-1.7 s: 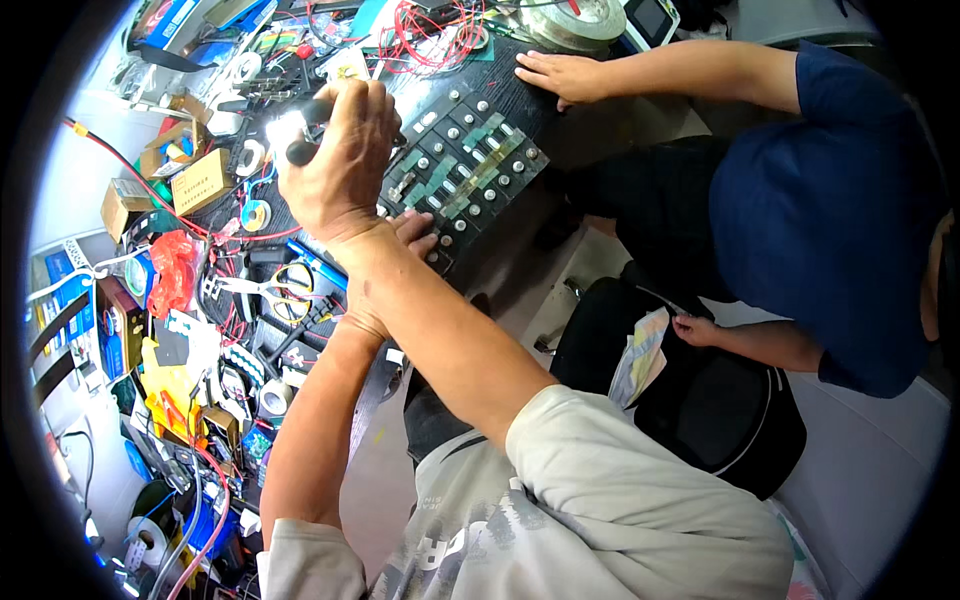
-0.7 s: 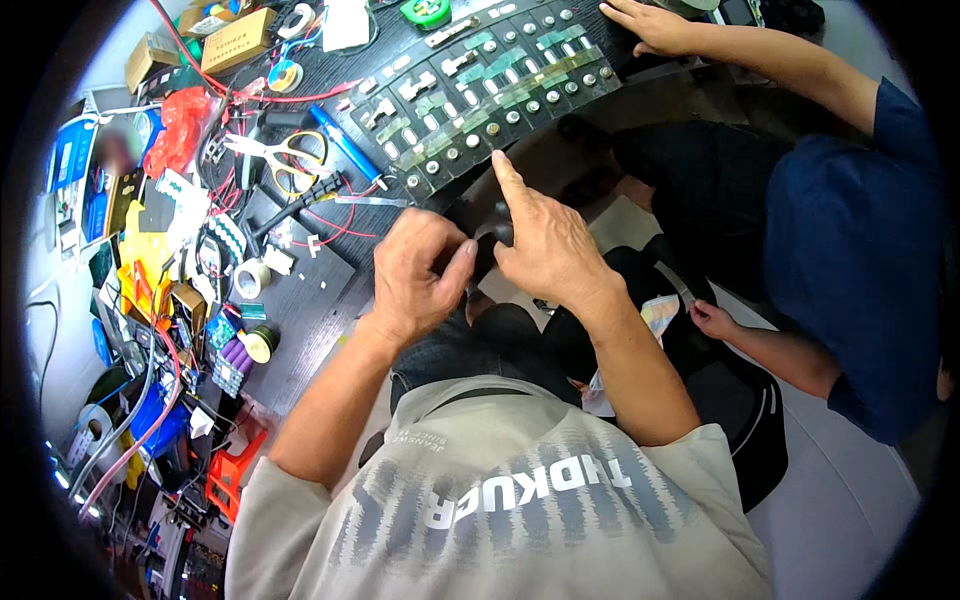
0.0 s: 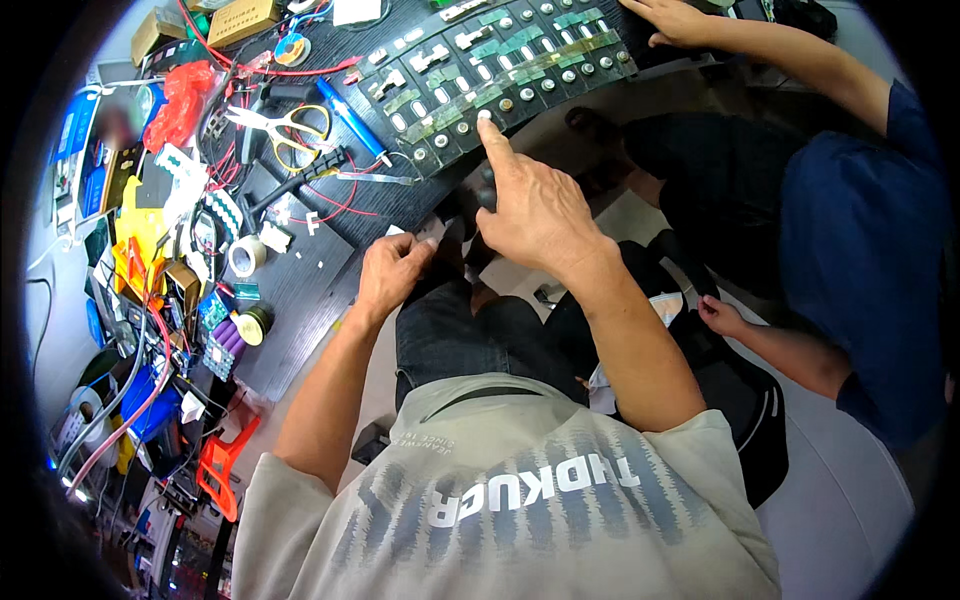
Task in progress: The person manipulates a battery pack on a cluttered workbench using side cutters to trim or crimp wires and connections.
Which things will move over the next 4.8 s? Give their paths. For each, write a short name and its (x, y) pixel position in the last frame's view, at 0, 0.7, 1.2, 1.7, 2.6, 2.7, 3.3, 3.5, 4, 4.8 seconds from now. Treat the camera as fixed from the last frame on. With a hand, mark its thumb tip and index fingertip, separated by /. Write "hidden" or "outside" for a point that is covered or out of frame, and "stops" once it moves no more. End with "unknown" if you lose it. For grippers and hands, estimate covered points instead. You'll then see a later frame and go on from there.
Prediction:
red-handled pliers: (487, 187) (540, 304) (561, 280) (574, 200) (531, 66) (532, 61) (545, 45) (541, 42) (500, 68) (539, 46)
left hand: (430, 242)/(417, 265) (409, 212)/(404, 240) (408, 207)/(403, 235) (503, 199)/(540, 226) (498, 60)/(504, 83) (502, 54)/(509, 80) (529, 47)/(527, 77) (522, 51)/(514, 80) (429, 33)/(414, 29) (430, 28)/(418, 42)
right hand: (493, 211)/(497, 123) (543, 320)/(539, 289) (556, 289)/(555, 262) (598, 237)/(622, 159) (559, 89)/(507, 109) (563, 81)/(511, 104) (572, 50)/(535, 79) (562, 51)/(529, 76) (470, 93)/(504, 97) (565, 38)/(524, 76)

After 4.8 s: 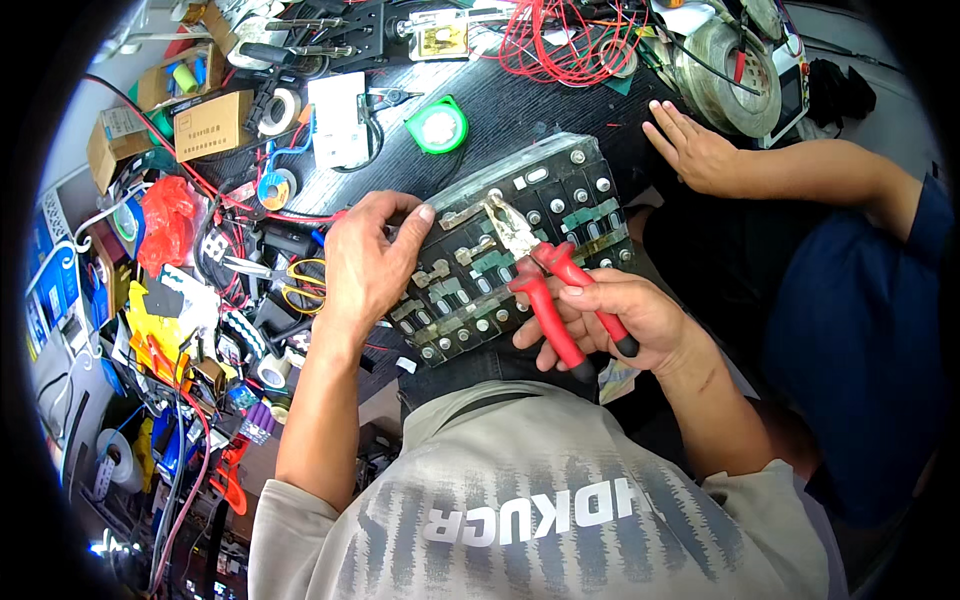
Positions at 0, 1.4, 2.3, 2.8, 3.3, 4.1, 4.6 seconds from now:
red-handled pliers: (540, 270) (531, 261) (520, 298) (544, 293) (538, 264) (554, 251) (551, 253)
left hand: (427, 212)/(414, 211) (430, 198)/(410, 213) (456, 230)/(428, 200) (467, 223)/(462, 203) (469, 218)/(460, 205) (473, 216)/(465, 199) (477, 212)/(467, 200)
right hand: (565, 287)/(521, 291) (537, 317)/(528, 303) (524, 340)/(498, 325) (543, 346)/(524, 320) (542, 296)/(551, 316) (553, 281)/(557, 283) (567, 278)/(559, 286)

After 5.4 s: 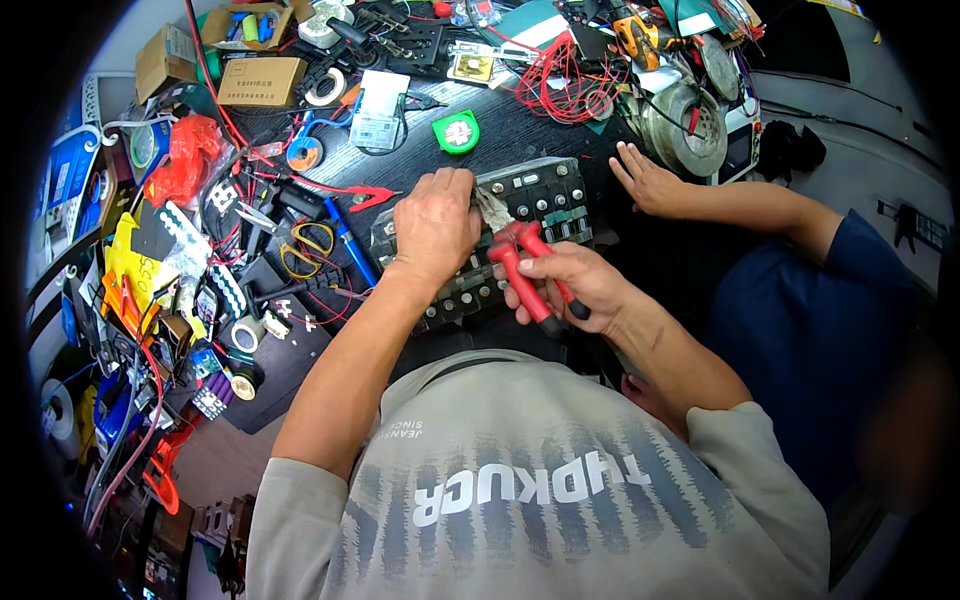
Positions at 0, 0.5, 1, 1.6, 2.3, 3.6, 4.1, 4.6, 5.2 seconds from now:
red-handled pliers: (518, 247) (523, 252) (529, 244) (527, 249) (521, 247) (590, 278) (492, 350) (446, 403) (491, 416)
left hand: (469, 207)/(466, 190) (471, 203)/(465, 188) (484, 207)/(466, 188) (486, 214)/(464, 187) (479, 220)/(466, 185) (477, 217)/(463, 182) (428, 287)/(452, 286) (368, 364)/(381, 364) (347, 351)/(349, 350)
right hand: (520, 266)/(503, 274) (528, 283)/(515, 284) (524, 264)/(526, 280) (545, 255)/(507, 267) (528, 266)/(505, 269) (594, 310)/(552, 304) (503, 384)/(480, 379) (462, 445)/(440, 415) (498, 447)/(490, 413)

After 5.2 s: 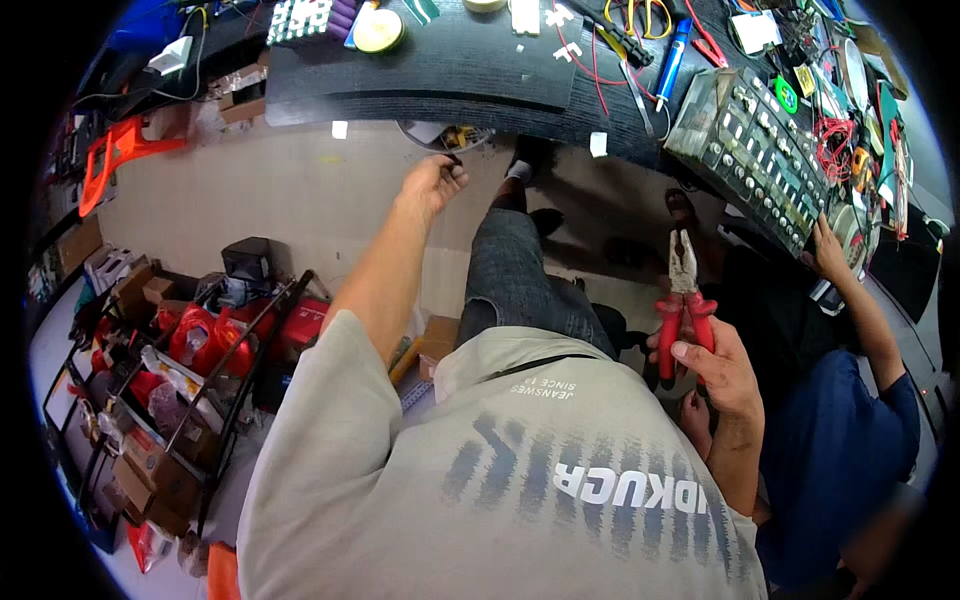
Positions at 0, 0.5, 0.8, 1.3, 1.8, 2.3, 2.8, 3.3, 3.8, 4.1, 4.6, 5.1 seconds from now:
red-handled pliers: (684, 306) (685, 318) (686, 246) (815, 195) (820, 269) (844, 255) (875, 225) (871, 174) (833, 142) stops
left hand: (443, 156)/(447, 156) (465, 132)/(461, 137) (668, 210)/(667, 230) (784, 142)/(795, 166) (628, 132)/(628, 133) (611, 130)/(609, 119) (626, 130)/(640, 101) (709, 117)/(697, 56) (717, 122)/(704, 63) (717, 122)/(706, 61) (724, 126)/(705, 59) (726, 126)/(706, 60)
right hand: (676, 346)/(663, 308) (668, 358)/(663, 332) (682, 301)/(699, 257) (840, 209)/(831, 205) (820, 275)/(841, 253) (838, 277)/(872, 255) (849, 241)/(899, 220) (865, 202)/(905, 178) (833, 161)/(869, 134) (837, 148)/(866, 124) (847, 132)/(866, 118) (857, 135)/(869, 123)

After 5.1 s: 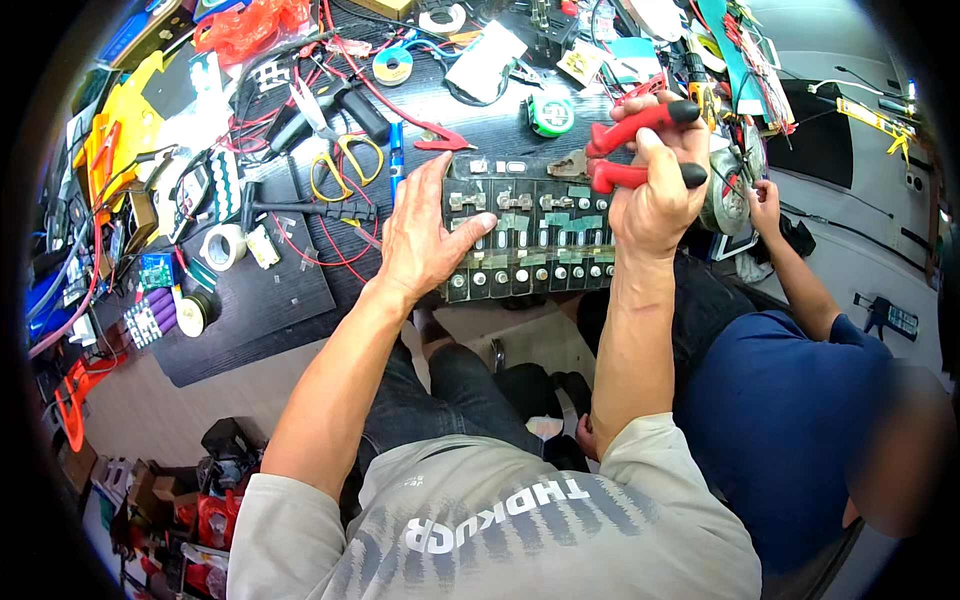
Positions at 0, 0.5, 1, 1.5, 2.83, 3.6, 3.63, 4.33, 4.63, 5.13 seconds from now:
red-handled pliers: (610, 157) (598, 170) (604, 163) (603, 147) (593, 156) (703, 210) (700, 223) (403, 442) (339, 471) (486, 448)
small metal connector strip: (557, 168) (557, 168) (556, 167) (555, 165) (555, 166) (614, 189) (602, 201) (429, 316) (378, 325) (349, 286)
left hand: (489, 220)/(443, 155) (487, 220)/(443, 154) (490, 220)/(445, 152) (488, 219)/(443, 151) (488, 219)/(444, 152) (479, 214)/(439, 153) (476, 212)/(438, 154) (403, 356)/(411, 355) (351, 366)/(357, 367) (304, 300)/(305, 298)
right hand: (643, 134)/(660, 98) (614, 152)/(633, 114) (659, 123)/(656, 100) (644, 80)/(635, 72) (608, 96)/(610, 84) (836, 240)/(808, 186) (840, 256)/(813, 195) (451, 481)/(423, 317) (370, 514)/(329, 361) (521, 504)/(594, 373)

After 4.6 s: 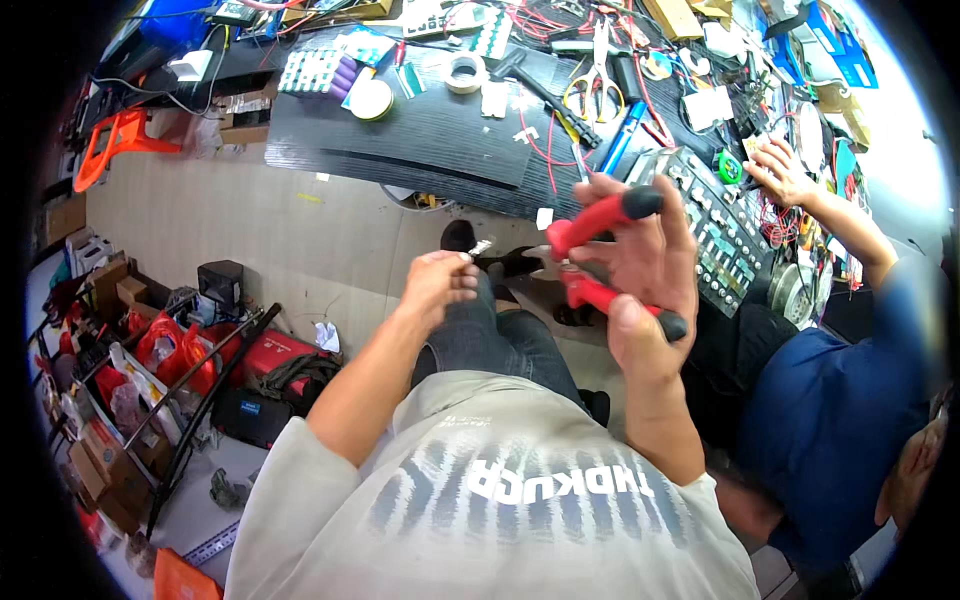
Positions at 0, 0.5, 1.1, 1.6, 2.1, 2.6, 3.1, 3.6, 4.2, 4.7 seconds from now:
red-handled pliers: (581, 261) (674, 324) (758, 338) (776, 285) (768, 235) (764, 230) (775, 233) (762, 229) (762, 228) (764, 221)
small metal connector strip: (478, 249) (498, 200) (527, 133) stops
left hand: (464, 255)/(467, 260) (418, 190)/(418, 190) (541, 142)/(508, 168) (518, 132)/(489, 160) stops
right hand: (623, 303)/(654, 170) (704, 371)/(758, 302) (799, 391)/(809, 339) (809, 319)/(825, 296) (773, 255)/(812, 237) (768, 242)/(811, 229) (801, 257)/(836, 243) (782, 239)/(810, 223) (790, 226)/(803, 221) (792, 227)/(821, 211)

